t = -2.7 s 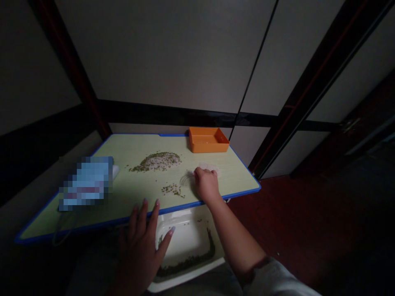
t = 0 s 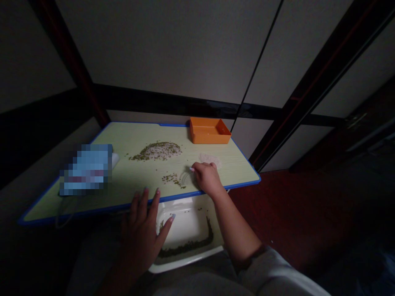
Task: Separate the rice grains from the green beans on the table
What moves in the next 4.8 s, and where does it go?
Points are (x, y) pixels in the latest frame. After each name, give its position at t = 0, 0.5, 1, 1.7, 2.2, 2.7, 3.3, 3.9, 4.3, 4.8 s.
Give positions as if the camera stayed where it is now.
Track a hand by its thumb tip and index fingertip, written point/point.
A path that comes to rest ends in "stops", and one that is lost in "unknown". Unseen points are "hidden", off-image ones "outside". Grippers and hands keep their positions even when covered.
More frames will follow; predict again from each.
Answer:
small clear plastic scraper: (186, 172) (185, 172) (187, 172) (185, 172) (185, 172) (184, 173) (184, 176) stops

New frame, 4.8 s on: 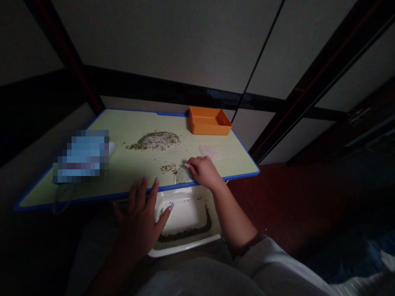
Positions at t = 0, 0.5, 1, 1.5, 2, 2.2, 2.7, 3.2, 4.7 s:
small clear plastic scraper: (181, 169) (184, 165) (186, 162) (182, 166) (187, 163) stops
right hand: (187, 166)/(188, 168) (190, 162)/(190, 166) (193, 159)/(193, 164) (188, 164)/(191, 166) (194, 161)/(195, 164) (192, 161)/(194, 165) (194, 160)/(196, 164) (196, 159)/(198, 163) (193, 159)/(194, 163)

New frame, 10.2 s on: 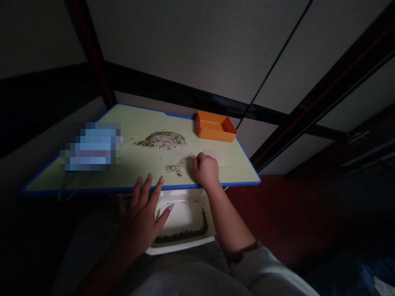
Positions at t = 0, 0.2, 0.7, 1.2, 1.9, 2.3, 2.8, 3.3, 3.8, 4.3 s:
small clear plastic scraper: (188, 160) (186, 160) (190, 157) (205, 157) (188, 160) (185, 161) (184, 164) (189, 163) (185, 166) (185, 166)
right hand: (195, 158)/(197, 162) (193, 157)/(195, 161) (197, 155)/(199, 159) (213, 153)/(214, 158) (196, 158)/(197, 162) (192, 158)/(194, 164) (190, 162)/(192, 166) (196, 161)/(196, 165) (193, 162)/(195, 166) (192, 163)/(194, 167)

